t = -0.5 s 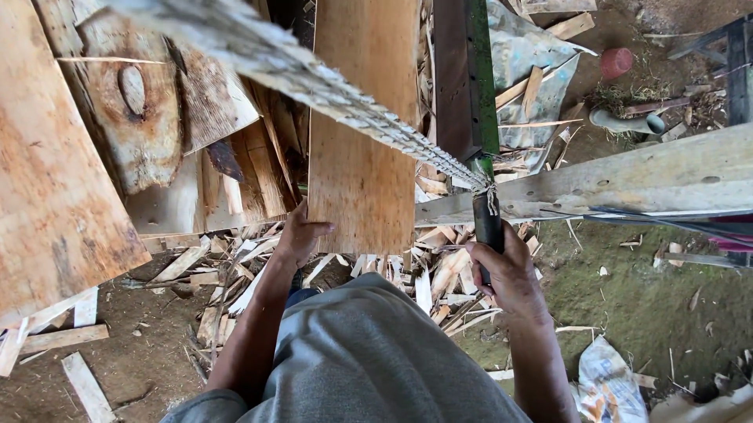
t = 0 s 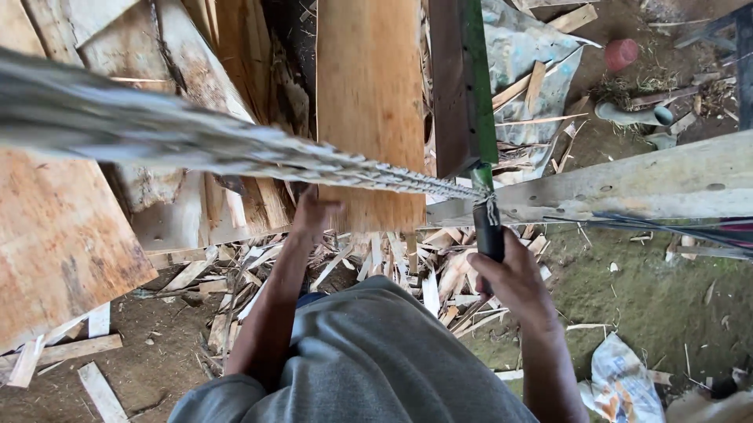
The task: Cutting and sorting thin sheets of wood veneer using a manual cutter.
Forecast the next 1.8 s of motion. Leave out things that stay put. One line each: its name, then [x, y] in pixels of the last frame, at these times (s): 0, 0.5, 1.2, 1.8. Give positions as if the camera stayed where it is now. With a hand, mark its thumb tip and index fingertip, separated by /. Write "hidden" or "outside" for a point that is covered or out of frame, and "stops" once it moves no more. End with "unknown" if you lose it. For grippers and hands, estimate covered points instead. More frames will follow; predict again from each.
rectangular wood veneer sheet: [371, 103] [372, 89] [377, 85] [378, 76]
green cutter blade lever with black handle: [471, 115] [471, 116] [460, 117] [440, 122]
left hand: [341, 204]/[329, 184] [342, 156]/[334, 127] [346, 136]/[340, 104] [350, 133]/[342, 108]
right hand: [470, 256]/[476, 247] [466, 253]/[476, 240] [456, 249]/[470, 231] [427, 254]/[440, 247]

